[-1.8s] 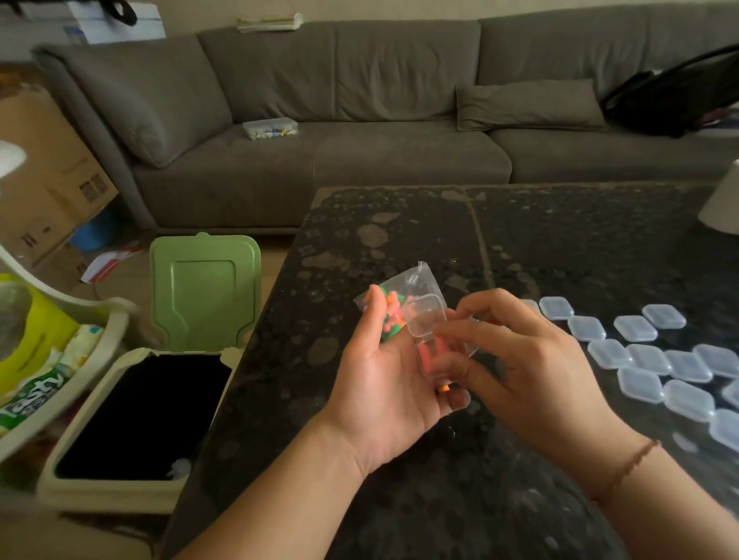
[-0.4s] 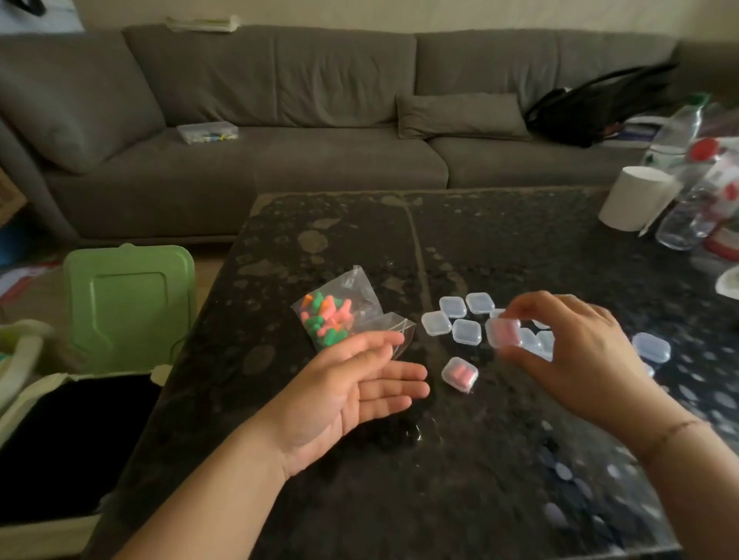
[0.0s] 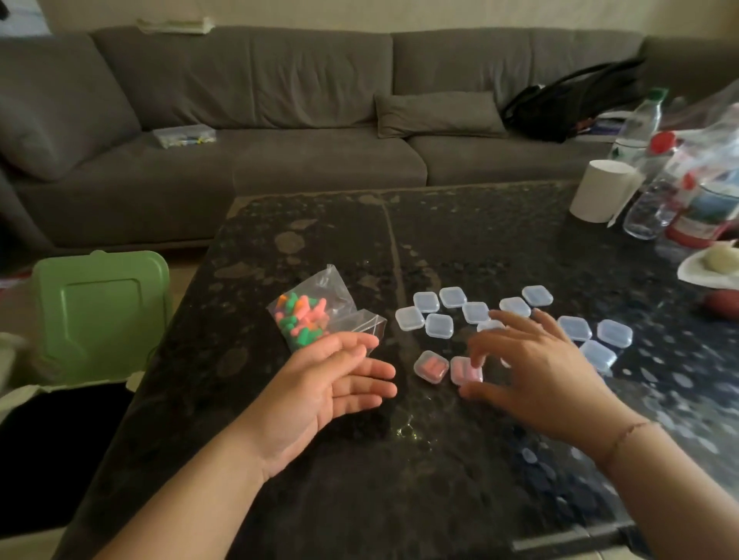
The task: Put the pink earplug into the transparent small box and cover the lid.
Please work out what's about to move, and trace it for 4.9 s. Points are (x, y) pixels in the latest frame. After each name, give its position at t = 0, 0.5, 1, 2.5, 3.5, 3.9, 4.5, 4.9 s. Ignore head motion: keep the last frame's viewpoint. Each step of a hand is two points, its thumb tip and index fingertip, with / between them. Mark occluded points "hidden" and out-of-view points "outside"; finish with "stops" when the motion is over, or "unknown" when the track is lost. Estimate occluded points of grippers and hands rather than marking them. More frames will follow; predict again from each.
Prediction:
small transparent box: hidden (516, 354) (507, 345) (363, 336) (263, 331) (242, 333) (227, 331) (229, 328)
clear zip bag of colorful earplugs: (323, 314) (323, 314) (323, 314) (323, 314) (323, 314) (323, 314) (323, 314) (303, 323)
orange earplug: (348, 382) (348, 382) (348, 382) (348, 382) (348, 382) (347, 381) (320, 353) (325, 364)
left hand: (368, 349)/(382, 342) (437, 399)/(440, 374) (420, 379)/(434, 379) (371, 350)/(373, 320) (272, 302)/(293, 300) (250, 298)/(272, 303) (230, 290)/(262, 299) (239, 288)/(268, 299)
right hand: (457, 383)/(468, 365) (512, 373)/(515, 355) (500, 366)/(500, 340) (388, 343)/(393, 334) (378, 364)/(380, 354) (338, 382)/(360, 382) (315, 357)/(330, 357) (342, 337)/(347, 350)

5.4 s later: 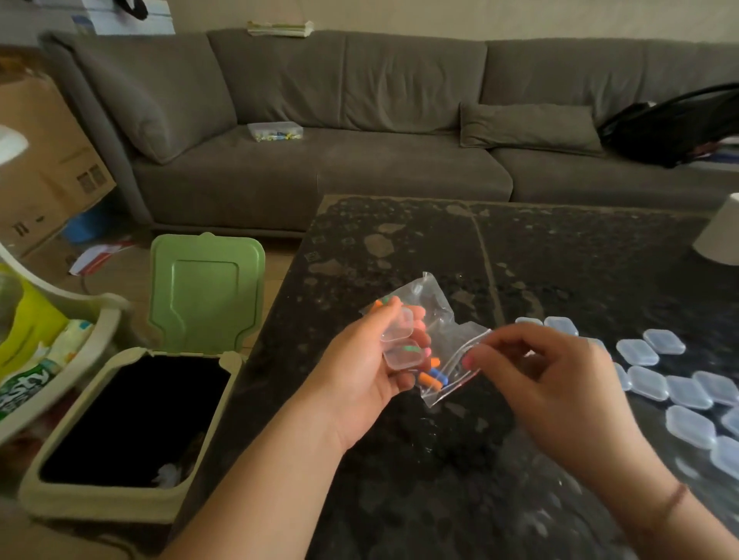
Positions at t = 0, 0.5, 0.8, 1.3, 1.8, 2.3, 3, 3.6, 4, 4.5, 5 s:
small transparent box: (402, 351) (446, 376) (424, 360) (379, 333) (392, 335) (436, 365) (435, 364) (436, 365) (441, 358) (463, 358) (641, 416)
pink earplug: (469, 361) (439, 393) (428, 364) (377, 338) (386, 342) (427, 368) (427, 367) (429, 368) (437, 367) (539, 392) (636, 417)
pink earplug: hidden hidden hidden hidden (470, 353) (445, 364) (444, 367) (443, 370) (446, 362) (550, 392) (647, 420)
left hand: (397, 300)/(427, 313) (450, 322)/(482, 341) (422, 307)/(452, 321) (370, 285)/(397, 293) (370, 288)/(408, 293) (426, 314)/(461, 329) (423, 311)/(457, 320) (434, 316)/(463, 320) (448, 342)/(458, 319) (480, 381)/(461, 304) (443, 344)/(450, 333)
right hand: (471, 352)/(475, 358) (435, 367)/(449, 386) (473, 341)/(478, 373) (427, 351)/(439, 358) (466, 351)/(471, 351) (454, 363)/(434, 347) (439, 363)/(425, 345) (448, 373)/(433, 366) (495, 348)/(470, 330) (467, 353)/(469, 334) (640, 405)/(639, 411)

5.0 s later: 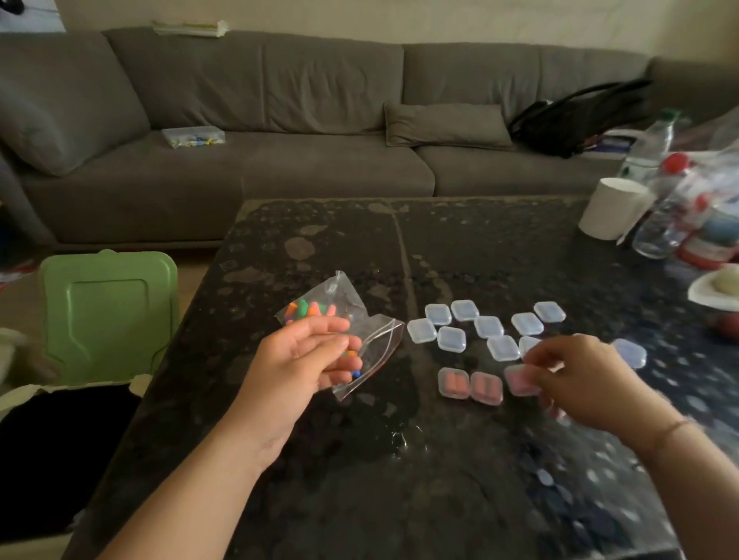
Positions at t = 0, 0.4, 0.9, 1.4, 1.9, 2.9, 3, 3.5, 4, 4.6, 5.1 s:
small transparent box: (522, 380) (514, 394) stops
small transparent box: (562, 382) (562, 382) (527, 349) (395, 358) (377, 352) (284, 338) (259, 332) (270, 333) (277, 336) stops
clear zip bag of colorful earplugs: (342, 326) (342, 326) (342, 326) (342, 326) (342, 326) (342, 326) (342, 326) (321, 324) (303, 314) (295, 313) (292, 313)
pink earplug: (520, 381) (507, 394) stops
pink earplug: (529, 382) (519, 396) stops
left hand: (342, 339)/(351, 327) (335, 340)/(347, 330) (353, 343)/(366, 344) (406, 361)/(413, 352) (368, 357)/(398, 344) (295, 314)/(314, 317) (268, 310)/(281, 314) (288, 318)/(290, 314) (288, 311)/(292, 307) (285, 314)/(288, 308) (286, 315)/(289, 313)
right hand: (523, 370)/(522, 376) (563, 363)/(548, 346) (516, 359)/(514, 337) (404, 379)/(410, 369) (395, 366)/(396, 359) (380, 344)/(368, 344) (373, 358)/(359, 358) (339, 336)/(352, 340) (330, 337)/(347, 324) (313, 349)/(342, 325) (321, 344)/(342, 313)

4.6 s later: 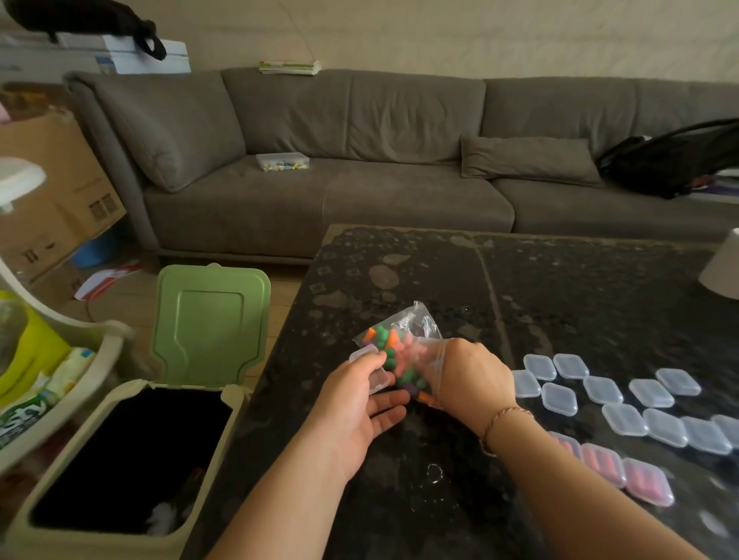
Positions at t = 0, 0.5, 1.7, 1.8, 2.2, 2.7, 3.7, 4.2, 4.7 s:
small transparent box: (374, 371) (375, 371) (403, 384) (406, 384) (422, 388) (421, 390) (368, 373) (373, 383) (376, 386)
clear zip bag of colorful earplugs: (409, 354) (410, 355) (434, 362) (434, 362) (434, 362) (434, 362) (420, 362) (411, 352) (410, 354)
pink earplug: hidden hidden (469, 383) (484, 382) (441, 382) (421, 394) (363, 382) (369, 393) (371, 395)
left hand: (387, 349)/(384, 341) (388, 351)/(385, 347) (391, 338)/(417, 360) (395, 337)/(422, 361) (418, 341)/(443, 348) (411, 342)/(447, 350) (350, 339)/(382, 352) (357, 347)/(384, 366) (364, 349)/(388, 368)
right hand: (404, 387)/(433, 365) (411, 382)/(432, 352) (465, 393)/(462, 383) (478, 391)/(474, 386) (431, 398)/(440, 368) (412, 405)/(425, 386) (452, 380)/(450, 378) (420, 369)/(431, 382) (404, 381)/(420, 377)

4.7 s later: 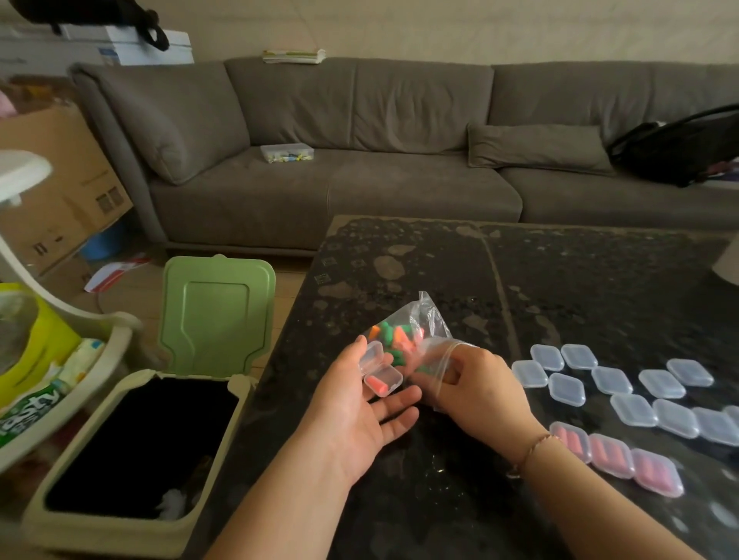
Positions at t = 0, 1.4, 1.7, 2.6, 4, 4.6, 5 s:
small transparent box: (381, 375) (395, 378) (427, 363) (457, 384) (675, 443) (662, 446) (662, 446)
small transparent box: outside outside outside outside hidden outside (620, 491)
clear zip bag of colorful earplugs: (416, 344) (454, 385) (456, 376) stops
pink earplug: (376, 384) (387, 384) (419, 371) (444, 387) hidden (655, 449) (655, 449)
pink earplug: hidden (480, 398) (495, 356) (456, 381) hidden (666, 446) (666, 446)
left hand: (369, 339)/(393, 358) (387, 336)/(413, 359) (411, 332)/(440, 335) (475, 390)/(453, 340) (535, 437)/(549, 422) (536, 432)/(554, 428) (550, 417)/(600, 431)
right hand: (409, 370)/(426, 367) (483, 397)/(496, 410) (505, 357)/(514, 377) (480, 364)/(476, 364) (690, 424)/(698, 432) outside (583, 474)/(557, 409)

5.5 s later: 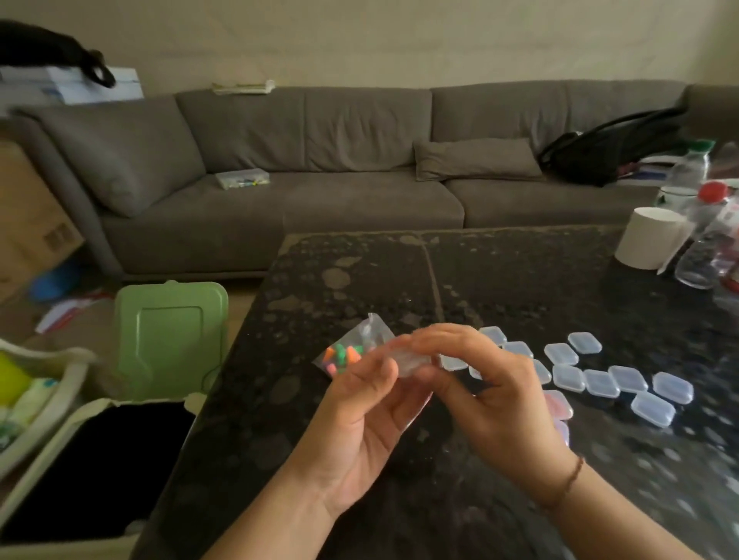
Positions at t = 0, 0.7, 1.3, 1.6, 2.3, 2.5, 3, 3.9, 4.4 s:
small transparent box: (406, 357) (363, 351) (304, 331) (310, 342) (305, 344) (283, 329) (346, 358) (358, 356) (301, 333)
clear zip bag of colorful earplugs: (360, 350) (360, 350) (379, 375) (376, 375) (373, 378) (375, 375) (365, 339) (365, 339) (380, 379)
pink earplug: hidden hidden hidden hidden hidden (399, 362) (372, 388) (365, 369) (299, 347)
left hand: (409, 355)/(421, 341) (377, 359)/(376, 323) (315, 318)/(325, 319) (325, 339)/(330, 338) (342, 344)/(332, 343) (312, 317)/(317, 327) (364, 332)/(385, 348) (340, 333)/(394, 330) (271, 314)/(312, 311)
right hand: (417, 368)/(414, 340) (407, 342)/(407, 340) (426, 389)/(430, 400) (407, 367)/(403, 380) (379, 383)/(390, 371) (414, 359)/(411, 368) (381, 381)/(366, 388) (372, 349)/(367, 351) (416, 379)/(413, 393)

